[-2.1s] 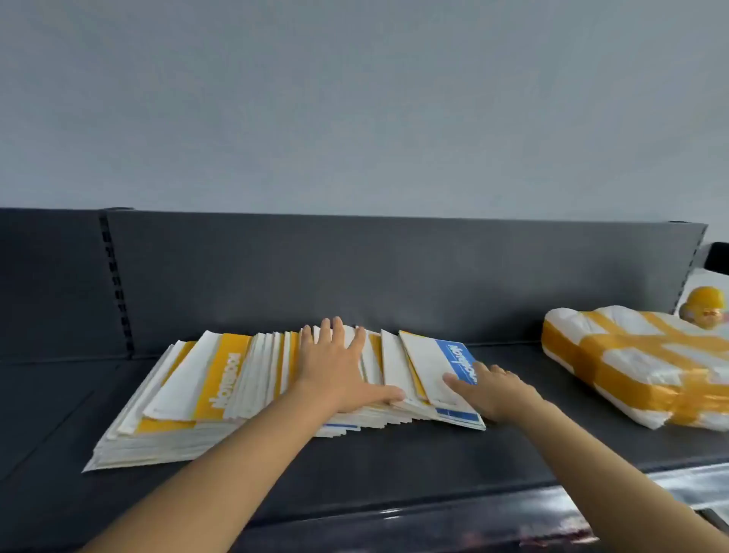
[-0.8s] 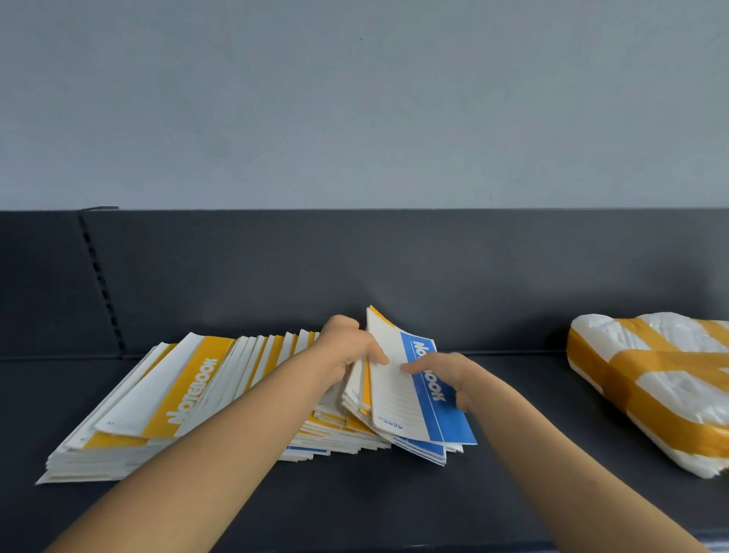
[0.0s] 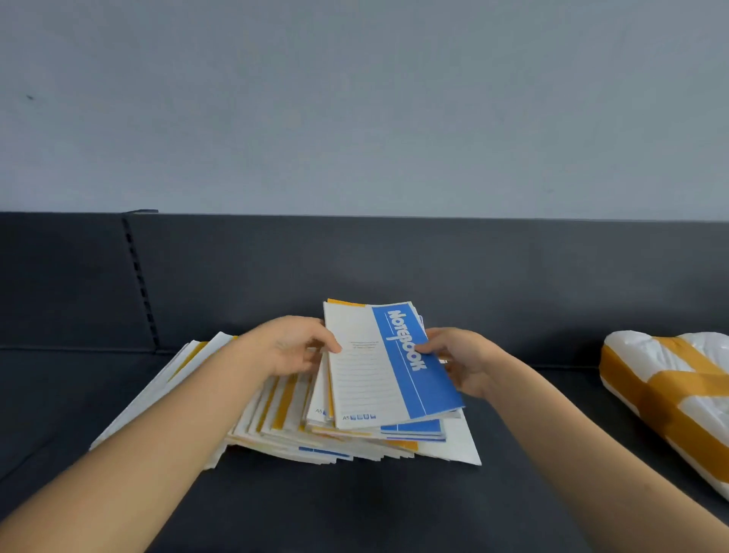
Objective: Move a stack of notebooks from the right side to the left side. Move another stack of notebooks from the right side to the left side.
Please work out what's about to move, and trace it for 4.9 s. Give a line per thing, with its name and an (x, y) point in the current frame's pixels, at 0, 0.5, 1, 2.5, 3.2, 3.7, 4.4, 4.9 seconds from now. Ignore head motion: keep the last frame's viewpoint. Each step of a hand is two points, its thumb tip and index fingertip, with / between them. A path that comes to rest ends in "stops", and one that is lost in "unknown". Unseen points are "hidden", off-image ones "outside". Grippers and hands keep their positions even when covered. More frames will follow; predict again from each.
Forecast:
notebook stack with blue top cover: (382, 367) (141, 385) (20, 385) outside outside stops
left hand: (339, 356)/(349, 341) (95, 375)/(118, 351) outside/(19, 337) outside outside outside outside/(8, 329) (166, 362)/(190, 324)
right hand: (412, 346)/(412, 344) (193, 360)/(196, 358) (84, 351)/(86, 353) outside outside outside (25, 378)/(79, 358) (206, 355)/(256, 353)

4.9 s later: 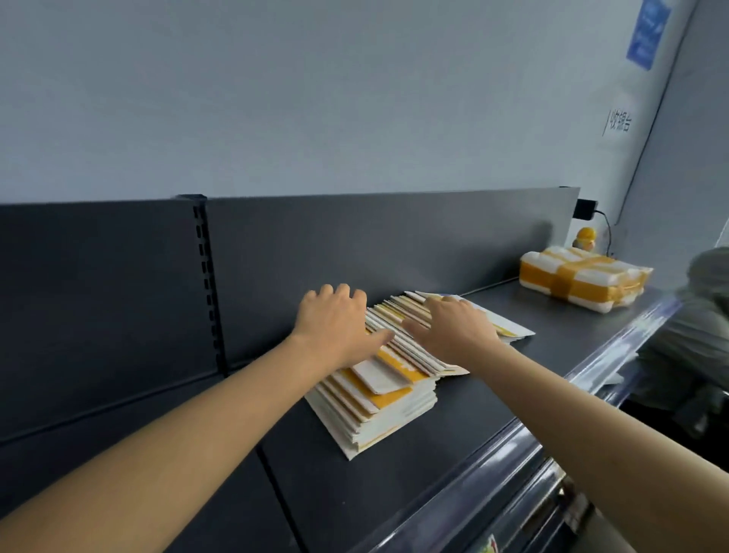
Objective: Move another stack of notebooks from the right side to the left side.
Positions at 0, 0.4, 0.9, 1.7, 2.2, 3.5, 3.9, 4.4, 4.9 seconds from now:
notebook stack with yellow top cover: (484, 319) (484, 319) (477, 318) (461, 289) (338, 346) outside outside outside outside
left hand: (395, 328)/(353, 302) (464, 300)/(422, 301) (454, 297)/(410, 290) (449, 286)/(444, 286) (307, 339)/(307, 333) outside unknown
right hand: (403, 317)/(425, 307) (474, 298)/(482, 299) (472, 317)/(472, 309) (464, 274)/(455, 281) (353, 314)/(349, 318) outside outside outside (21, 480)/(119, 388)

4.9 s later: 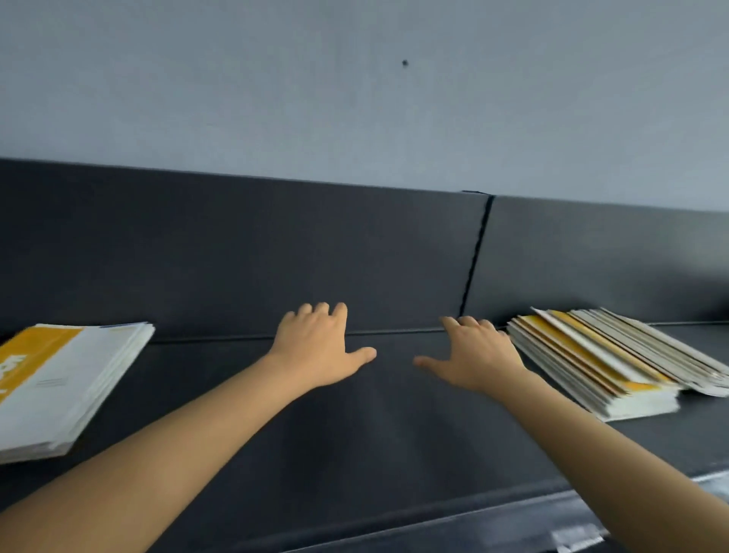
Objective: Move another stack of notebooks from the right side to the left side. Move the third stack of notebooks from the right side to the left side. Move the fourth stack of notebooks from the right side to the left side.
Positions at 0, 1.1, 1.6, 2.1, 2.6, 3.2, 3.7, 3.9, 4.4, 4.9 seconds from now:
notebook stack with yellow top cover: (672, 348) (668, 353) (656, 351) (666, 328) (569, 320) (330, 380) (198, 380) (188, 368) stops
left hand: (378, 346)/(341, 307) (676, 307)/(627, 320) (680, 319)/(671, 317) (688, 317)/(677, 311) (584, 301)/(552, 299) (316, 363)/(311, 357) (166, 356)/(162, 357) (174, 343)/(155, 334) (377, 321)/(349, 284) (603, 320)/(556, 298)
right hand: (410, 352)/(441, 317) (689, 338)/(682, 340) (686, 346)/(670, 343) (703, 311)/(671, 325) (610, 307)/(592, 307) (387, 347)/(373, 337) (225, 365)/(228, 354) (232, 353)/(240, 337) (392, 338)/(416, 311) (621, 334)/(627, 321)

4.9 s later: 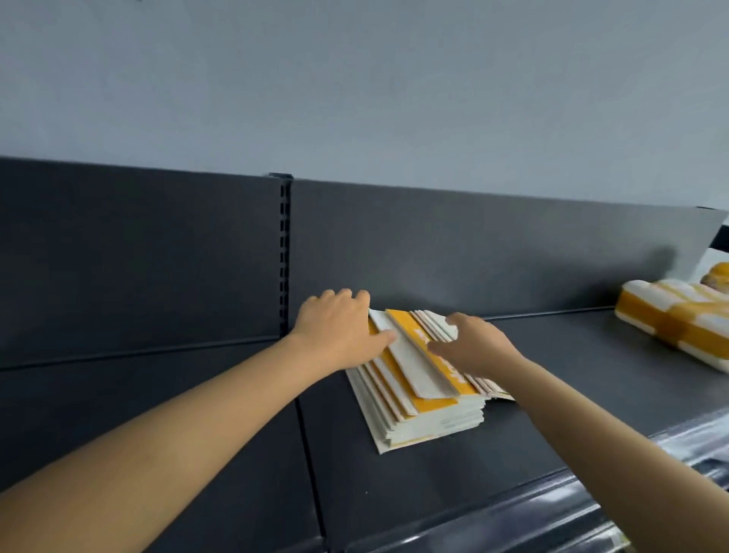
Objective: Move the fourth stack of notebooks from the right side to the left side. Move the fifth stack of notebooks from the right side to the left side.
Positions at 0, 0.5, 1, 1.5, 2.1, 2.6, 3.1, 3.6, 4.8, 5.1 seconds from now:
notebook stack with blue top cover: (456, 348) (483, 358) (462, 355) (446, 351) (402, 321) (100, 390) (1, 407) (0, 436) stops
mixed grey and yellow notebook stack: hidden hidden hidden hidden (411, 376) (411, 376) (411, 376) (411, 376) (435, 367) (403, 337)
grey and white notebook: hidden hidden hidden hidden (415, 369) (415, 369) (415, 369) (415, 369) (434, 362) (403, 333)
left hand: (397, 327)/(363, 302) (428, 325)/(398, 319) (452, 333)/(404, 324) (431, 336)/(424, 327) (372, 319)/(373, 310) (57, 381)/(76, 345) outside (60, 362)/(68, 308) (412, 355)/(380, 326) (368, 321)/(359, 318)
right hand: (430, 340)/(447, 323) (488, 355)/(505, 353) (475, 361)/(467, 349) (452, 351)/(438, 337) (424, 308)/(420, 304) (156, 356)/(162, 351) (55, 393)/(71, 379) (144, 345)/(188, 338) (423, 356)/(424, 347) (401, 327)/(393, 334)

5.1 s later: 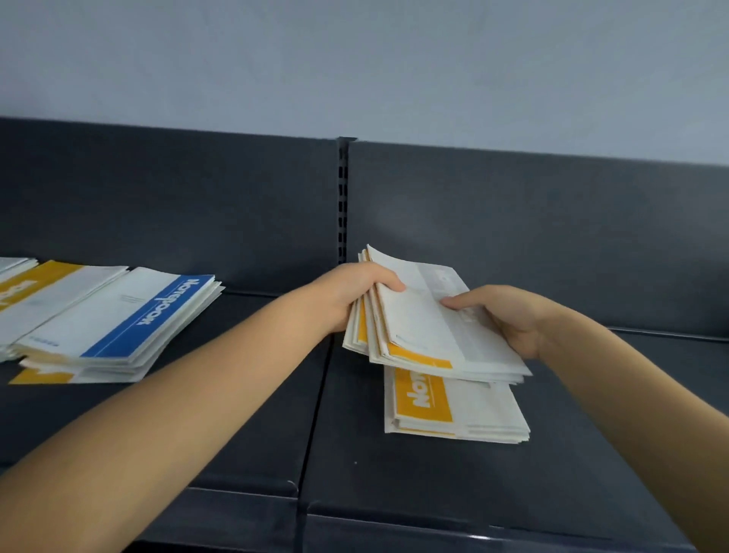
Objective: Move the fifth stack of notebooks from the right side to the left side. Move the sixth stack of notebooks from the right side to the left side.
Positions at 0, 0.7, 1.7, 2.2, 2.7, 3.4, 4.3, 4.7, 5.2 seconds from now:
mixed grey and yellow notebook stack: (433, 319) (88, 284) outside outside stops
notebook stack with yellow top cover: (453, 408) (453, 408) (453, 408) (453, 408) (453, 408) (451, 376) (281, 310) (14, 299) outside
grey and white notebook: (436, 315) (96, 279) outside outside stops
left hand: (402, 296)/(399, 292) (51, 267)/(68, 267) outside outside (198, 303)/(209, 266) (438, 363)/(408, 334) (268, 279)/(267, 278) (22, 274)/(36, 271) outside
right hand: (441, 309)/(437, 316) (78, 248)/(93, 261) outside outside/(40, 233) (271, 331)/(317, 319) (470, 355)/(500, 363) (314, 274)/(311, 281) (75, 300)/(74, 294) outside

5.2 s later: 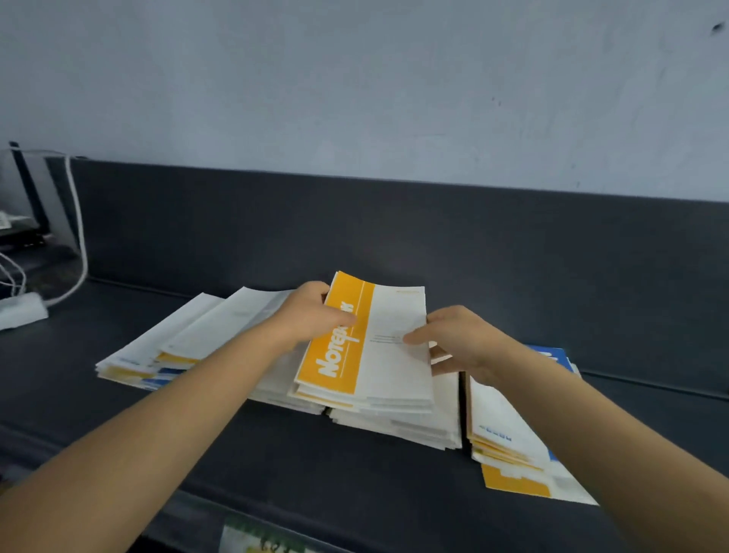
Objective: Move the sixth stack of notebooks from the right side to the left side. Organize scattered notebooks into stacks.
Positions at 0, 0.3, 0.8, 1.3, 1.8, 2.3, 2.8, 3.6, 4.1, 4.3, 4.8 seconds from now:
mixed grey and yellow notebook stack: (228, 325) (228, 325) (228, 325) (244, 330) (263, 340) (303, 347) (351, 361) (363, 366) stops
notebook stack with yellow top cover: (370, 344) (497, 377) stops
grey and white notebook: (228, 322) (228, 322) (228, 322) (244, 327) (261, 335) (301, 340) (346, 353) (265, 328) (182, 340) (186, 340) (147, 334)
left hand: (355, 319)/(353, 314) (337, 322)/(333, 284) (239, 313)/(211, 305) (209, 314)/(209, 302) (248, 328)/(240, 310) (288, 335)/(277, 306) (327, 350)/(328, 327) (253, 308)/(258, 298) (204, 332)/(215, 310) (198, 332)/(198, 311) (253, 310)/(247, 317)
right hand: (407, 343)/(404, 338) (379, 333)/(401, 318) (274, 331)/(311, 309) (171, 342)/(226, 311) (186, 348)/(247, 311) (247, 326)/(301, 312) (325, 338)/(366, 311) (277, 308)/(308, 304) (211, 334)/(223, 316) (251, 321)/(275, 306) (337, 320)/(351, 313)

